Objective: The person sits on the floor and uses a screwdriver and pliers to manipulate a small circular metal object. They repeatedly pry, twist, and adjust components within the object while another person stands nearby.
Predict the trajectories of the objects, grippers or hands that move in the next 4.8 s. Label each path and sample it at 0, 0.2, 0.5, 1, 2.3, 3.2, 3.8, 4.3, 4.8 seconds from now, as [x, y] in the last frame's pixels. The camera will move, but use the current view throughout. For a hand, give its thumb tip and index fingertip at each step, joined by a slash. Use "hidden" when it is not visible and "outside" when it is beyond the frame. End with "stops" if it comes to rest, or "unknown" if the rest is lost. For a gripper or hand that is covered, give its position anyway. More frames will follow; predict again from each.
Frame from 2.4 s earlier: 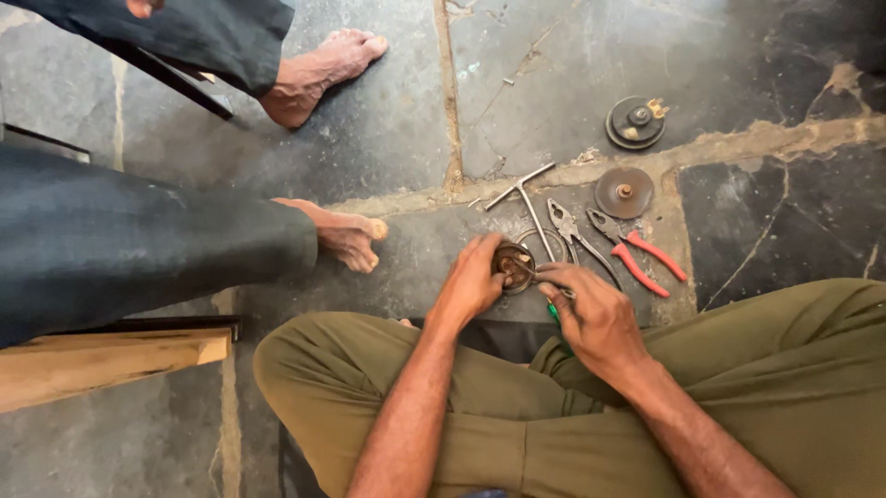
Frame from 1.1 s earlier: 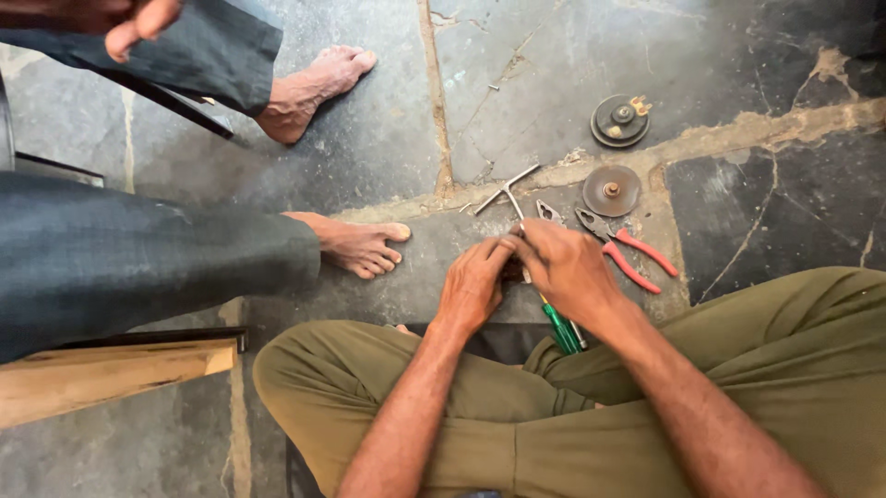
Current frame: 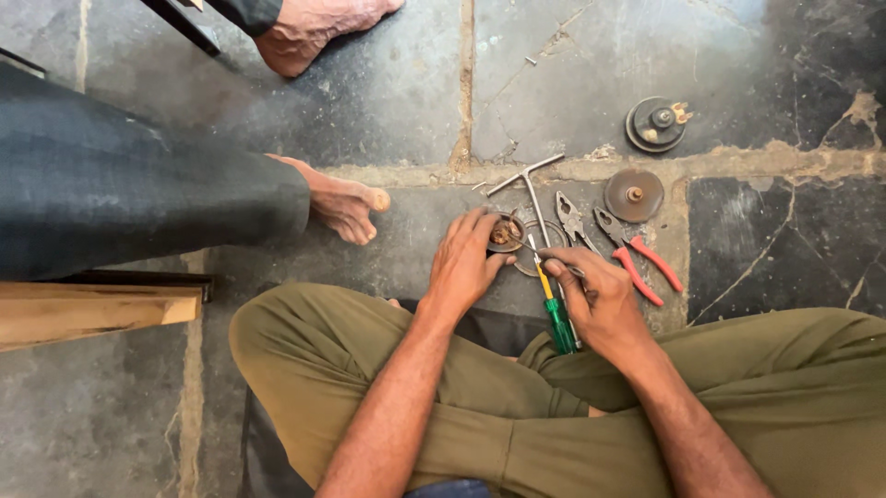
thin metal rod tool: [551, 259] [538, 243] [542, 240] [527, 227] [537, 225] hidden hidden [520, 245] [526, 269]
pliers with one red grip and one bare handle: [573, 224] [573, 224] [573, 224] [573, 224] [644, 246] [685, 332] [541, 264] [574, 216] [580, 224]
left hand: [512, 259]/[496, 212] [510, 259]/[510, 221] [513, 258]/[513, 232] [515, 243]/[511, 224] [517, 242]/[512, 229] [514, 240]/[512, 228] [512, 240]/[513, 230] [521, 259]/[497, 196] [519, 266]/[502, 203]
right hand: [553, 266]/[547, 253] [555, 249]/[549, 239] [538, 247]/[536, 235] [571, 306]/[609, 263] [613, 319]/[678, 260] [596, 352]/[643, 326] [560, 335]/[588, 271] [572, 271]/[604, 227] [534, 298]/[542, 275]

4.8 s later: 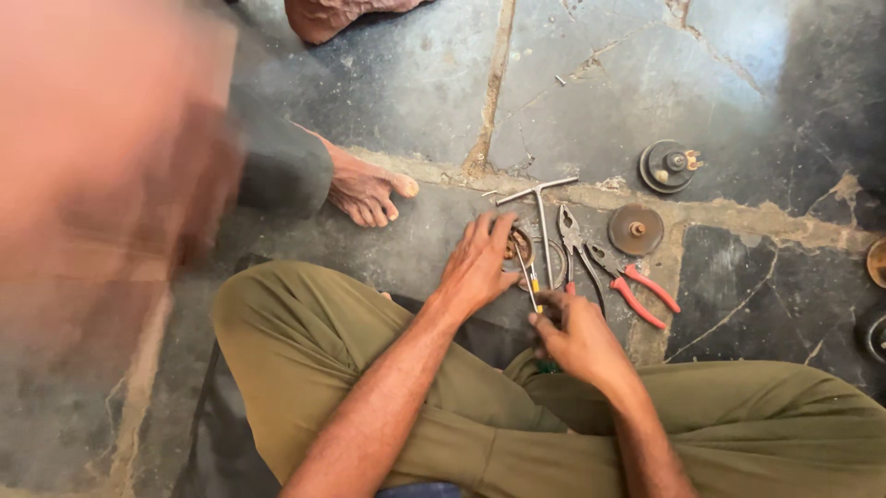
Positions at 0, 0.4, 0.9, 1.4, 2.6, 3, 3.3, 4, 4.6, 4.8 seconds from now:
round metal housing with copper coil: [516, 246] [506, 248] [535, 269] [538, 274] hidden [522, 245] [516, 246] [517, 246] [509, 243] [505, 241]
thin metal rod tool: [527, 281] [532, 276] [536, 277] [540, 278] [538, 269] [673, 268] [606, 269] [582, 262] [547, 212] [544, 211]
left hand: [517, 277]/[511, 213] [531, 286]/[508, 237] [534, 295]/[530, 242] [537, 288]/[538, 246] [516, 281]/[538, 248] [528, 269]/[516, 209] [524, 279]/[509, 206] [513, 275]/[517, 215] [505, 266]/[510, 211] [504, 245]/[499, 210]
right hand: [533, 309]/[540, 289] [552, 305]/[556, 295] unknown

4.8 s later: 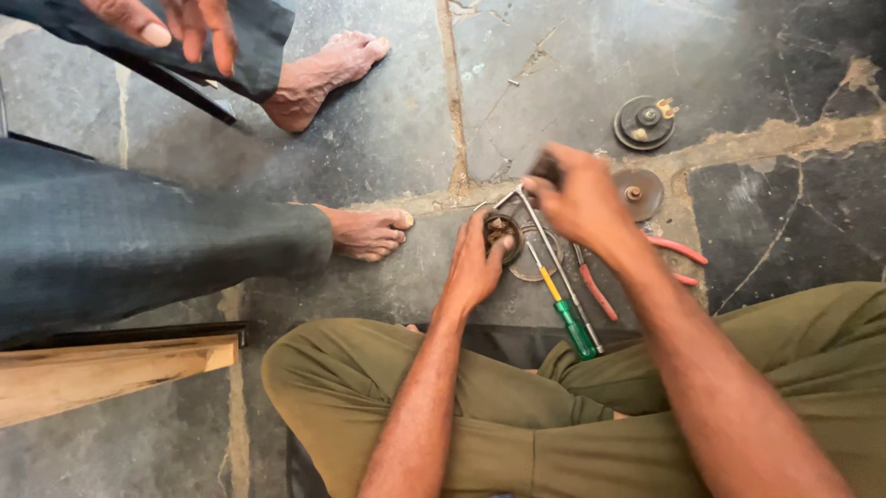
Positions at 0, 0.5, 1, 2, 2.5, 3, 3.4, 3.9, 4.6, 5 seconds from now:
thin metal rod tool: [509, 198] [545, 246] [548, 249] [516, 199] [519, 195] [521, 201] [523, 198] [521, 197] [530, 216] [540, 220]
pliers with one red grip and one bare handle: [584, 270] [584, 270] [584, 270] [584, 270] [584, 270] [584, 270] [584, 270] [565, 235] [497, 215] [571, 206]
left hand: [501, 240]/[489, 209] [481, 221]/[486, 217] [493, 270]/[505, 231] [504, 258]/[503, 231] [507, 255]/[505, 230] [508, 256]/[508, 233] [511, 257]/[507, 231] stops
right hand: [530, 183]/[540, 178] [580, 266]/[579, 258] [572, 260]/[573, 254] [576, 288]/[607, 243] [575, 311]/[601, 246] [579, 290]/[602, 243] [584, 279]/[603, 249] [585, 290]/[613, 254] [573, 265]/[580, 178] [585, 252]/[623, 179]

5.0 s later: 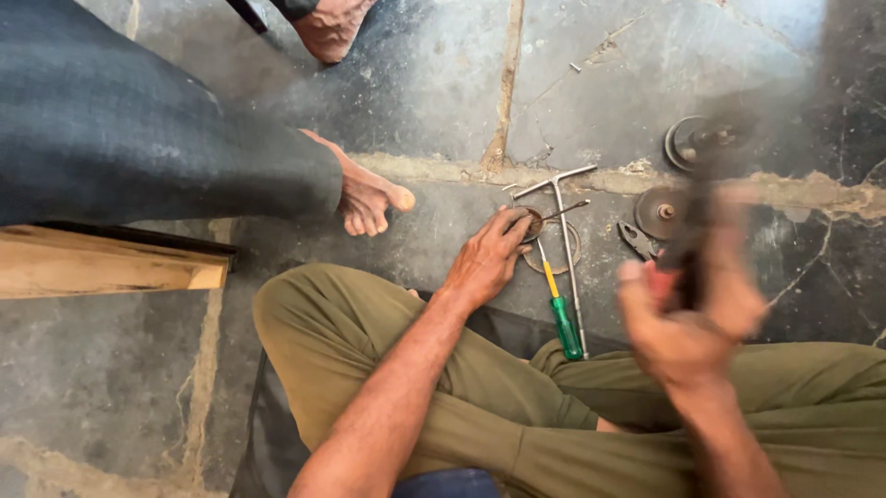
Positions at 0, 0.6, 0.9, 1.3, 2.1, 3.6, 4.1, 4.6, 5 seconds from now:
round metal housing with copper coil: [527, 225] [525, 226] [524, 226] [523, 228] [547, 234] [496, 232] [545, 256] [544, 251] [556, 282]
thin metal rod tool: [562, 212] [563, 210] [565, 202] [562, 247] [608, 258] [529, 276] [594, 315] [604, 255] [632, 260]
pliers with one red grip and one bare handle: [699, 208] [600, 219] [602, 238] stops
left hand: [523, 249]/[528, 218] [526, 250]/[530, 219] [536, 251]/[531, 220] [528, 260]/[530, 220] [551, 261]/[544, 208] [486, 198]/[513, 206] [556, 239]/[558, 233] [553, 213]/[557, 247] [577, 247]/[561, 276]
right hand: [631, 256]/[704, 188] [604, 294]/[643, 223] [596, 286]/[631, 241] [583, 263]/[607, 219] [620, 264]/[640, 259] [548, 305]/[534, 308] [596, 288]/[556, 293] [628, 254]/[602, 243] [662, 224]/[631, 245]

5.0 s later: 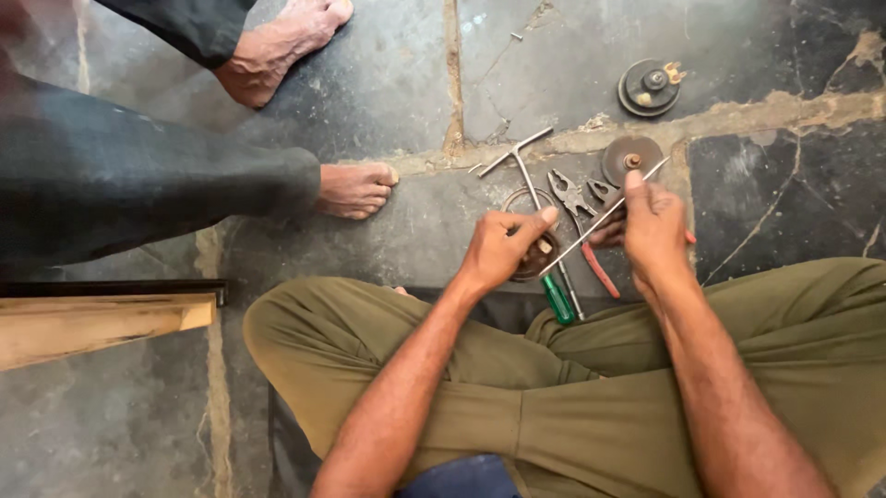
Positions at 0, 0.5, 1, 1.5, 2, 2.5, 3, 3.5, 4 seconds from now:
round metal housing with copper coil: [534, 253] [495, 228] [486, 213] [486, 213] [507, 217] [491, 221] [496, 207] [496, 203] [511, 200]
thin metal rod tool: [604, 217] [558, 245] [566, 252] [530, 245] [534, 228] [521, 241] [527, 235] [528, 228] [540, 223]
left hand: [546, 215]/[539, 246] [471, 181]/[491, 202] [462, 179]/[481, 188] [458, 188]/[474, 193] [483, 188]/[499, 202] [463, 189]/[478, 205] [466, 176]/[495, 179] [472, 170]/[496, 189] [507, 186]/[510, 181]
right hand: [625, 176]/[601, 203] [592, 238]/[581, 223] [560, 249]/[551, 237] [558, 272]/[550, 249] [548, 238]/[554, 224] [533, 251]/[540, 242] [548, 260]/[542, 252] [548, 259]/[547, 245] [553, 243]/[551, 235]

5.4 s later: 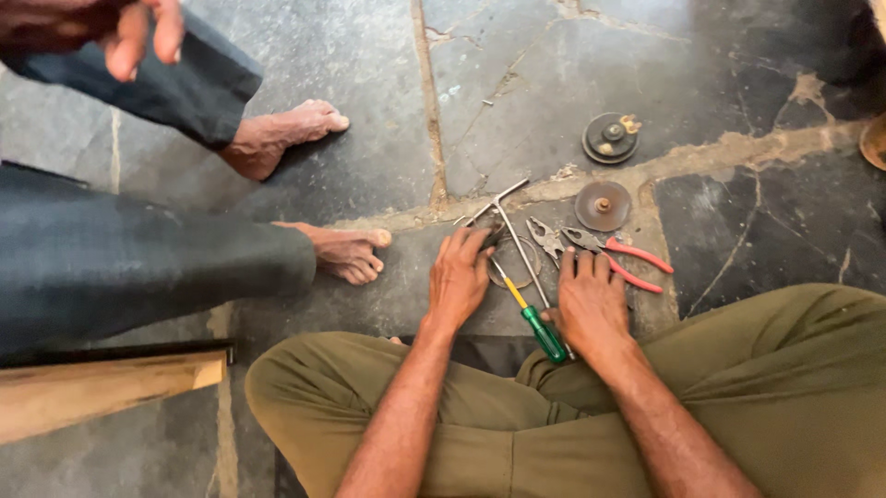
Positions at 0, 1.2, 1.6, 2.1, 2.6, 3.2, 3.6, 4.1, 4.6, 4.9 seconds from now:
round metal housing with copper coil: [489, 238] [491, 247] [491, 242] [493, 248] [491, 243] [491, 245] [486, 253] [522, 270] [518, 262] [495, 252]
thin metal rod tool: hidden [518, 229] [512, 227] [514, 232] [513, 226] [533, 248] [522, 248] [551, 293] [519, 290] [522, 263]
pliers with one red grip and one bare handle: [551, 242] [503, 212] [505, 221] [517, 234] [581, 227] [565, 240] [555, 245] stops
left hand: [490, 249]/[486, 230] [496, 256]/[493, 241] [496, 258]/[491, 243] [498, 258]/[492, 242] [498, 257]/[494, 241] [504, 267]/[489, 241] [500, 263]/[468, 237] [533, 287]/[501, 247] [513, 277]/[501, 246] [496, 264]/[477, 236]
right hand: [549, 313]/[575, 252] [534, 263]/[520, 187] [540, 271]/[539, 203] [545, 288]/[551, 222] [565, 287]/[600, 225] [558, 289]/[592, 223] [535, 283]/[540, 250] [565, 306]/[549, 294] [523, 297]/[517, 290] [544, 292]/[534, 275]

